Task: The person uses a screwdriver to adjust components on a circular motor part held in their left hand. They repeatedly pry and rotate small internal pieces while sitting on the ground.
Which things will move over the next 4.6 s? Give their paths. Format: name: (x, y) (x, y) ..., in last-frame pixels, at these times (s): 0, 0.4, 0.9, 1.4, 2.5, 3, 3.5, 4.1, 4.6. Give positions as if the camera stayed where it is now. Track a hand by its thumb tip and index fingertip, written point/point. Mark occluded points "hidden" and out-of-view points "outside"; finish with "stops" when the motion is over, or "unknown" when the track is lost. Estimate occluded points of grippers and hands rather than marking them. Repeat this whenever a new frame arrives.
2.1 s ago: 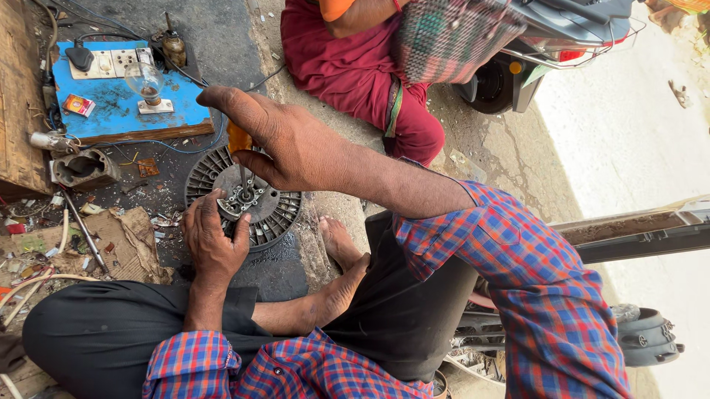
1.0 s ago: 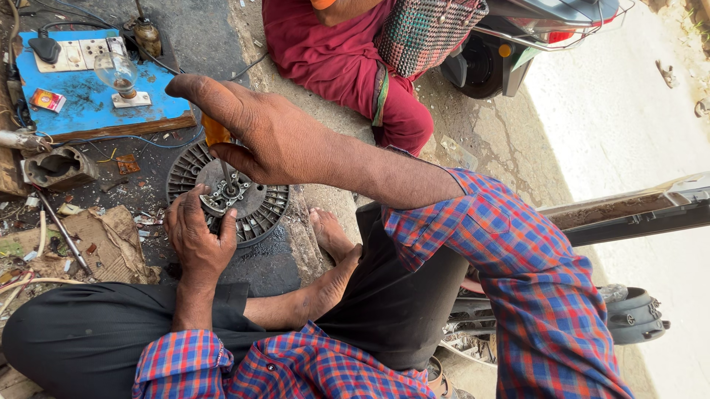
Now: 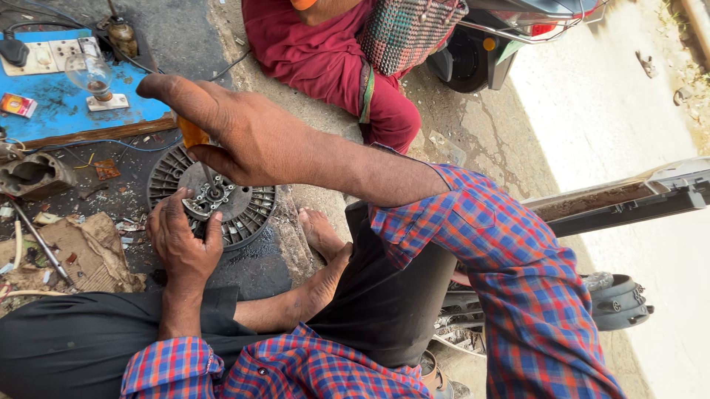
right hand: (200, 155)/(155, 86) (197, 156)/(146, 79) (198, 157)/(153, 81) (201, 151)/(160, 80) (210, 147)/(170, 80) stops

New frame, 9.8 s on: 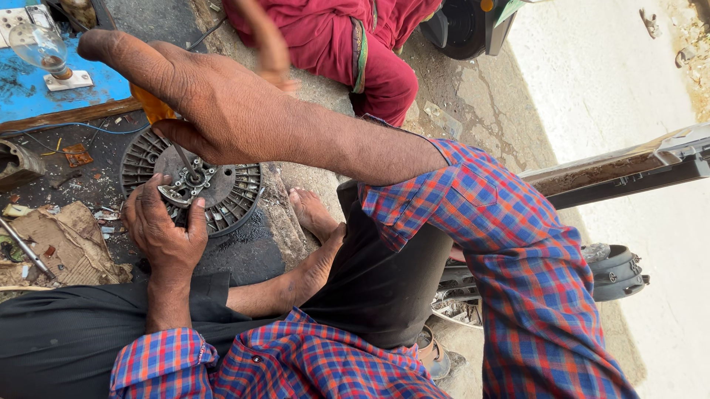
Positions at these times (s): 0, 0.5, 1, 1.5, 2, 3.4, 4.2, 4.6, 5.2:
orange-handled screwdriver: (159, 111) (157, 111) (158, 111) (159, 111) (158, 112) (153, 127) stops
right hand: (172, 128)/(111, 42) (169, 128)/(106, 44) (175, 124)/(105, 39) (171, 128)/(109, 42) (171, 128)/(110, 41) (189, 124)/(98, 71) (153, 134)/(67, 59) (134, 168)/(82, 73) (139, 163)/(93, 78)

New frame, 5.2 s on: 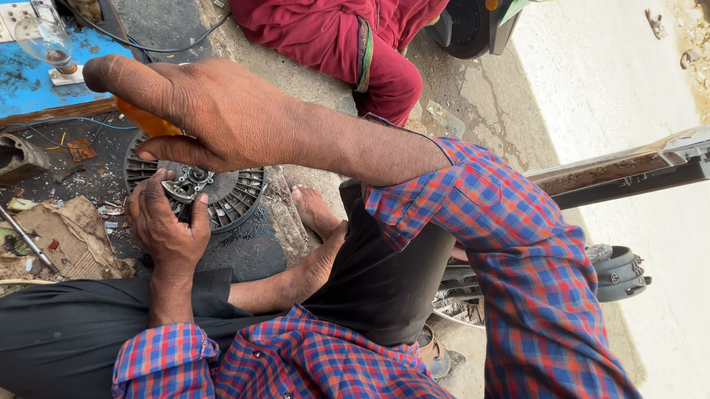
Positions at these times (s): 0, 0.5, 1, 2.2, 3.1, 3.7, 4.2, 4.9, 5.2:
orange-handled screwdriver: (152, 122) (154, 122) (155, 122) (157, 119) (166, 102) (173, 132) (165, 133) (157, 135) (166, 146)
round ribbed motor housing: (195, 176) (195, 177) (196, 177) (197, 176) (202, 175) (201, 176) (199, 173) (204, 184) (199, 191)
left hand: (204, 195)/(166, 172) (204, 195)/(166, 171) (205, 195)/(167, 173) (205, 194)/(168, 172) (210, 196)/(170, 171) (213, 196)/(173, 172) (209, 195)/(169, 171) (205, 196)/(169, 181) (193, 204)/(158, 186)
right hand: (143, 158)/(98, 71) (151, 153)/(100, 66) (149, 149)/(92, 61) (158, 148)/(105, 60) (174, 122)/(116, 56) (175, 158)/(117, 92) unknown

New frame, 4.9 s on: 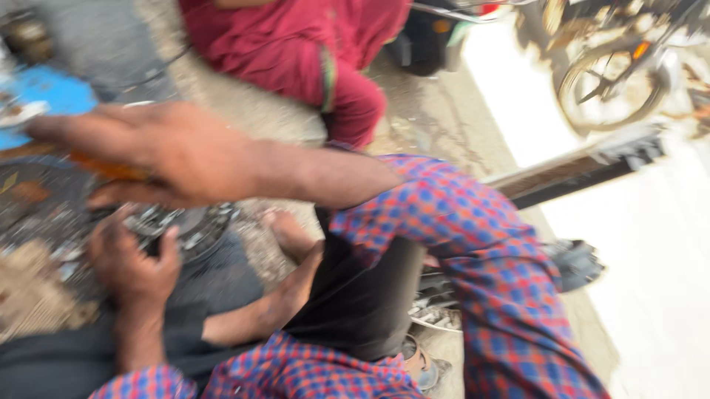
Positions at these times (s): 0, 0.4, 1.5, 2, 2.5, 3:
orange-handled screwdriver: (120, 172) (130, 182) (154, 139) (153, 157) (172, 179) (168, 184)
round ribbed motor housing: (172, 216) (167, 224) (167, 204) stops
left hand: (173, 229)/(134, 217) (161, 239)/(121, 223) (180, 228)/(132, 206) (172, 228)/(107, 210) (173, 229)/(114, 209) (173, 229)/(122, 208)
right hand: (121, 193)/(52, 121) (102, 202)/(100, 177) (150, 161)/(137, 125) (166, 170)/(106, 136) (183, 180)/(145, 160) (193, 187)/(147, 163)

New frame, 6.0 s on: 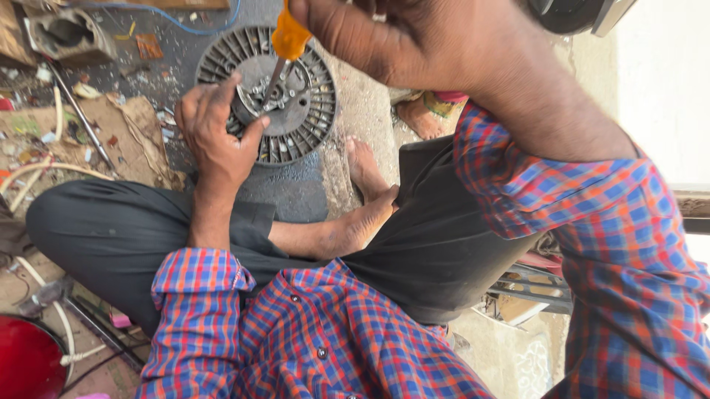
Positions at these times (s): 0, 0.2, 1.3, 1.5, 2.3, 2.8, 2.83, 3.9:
orange-handled screwdriver: hidden (291, 27) (290, 43) (290, 43) (264, 100) (265, 94) (263, 86) (261, 87)

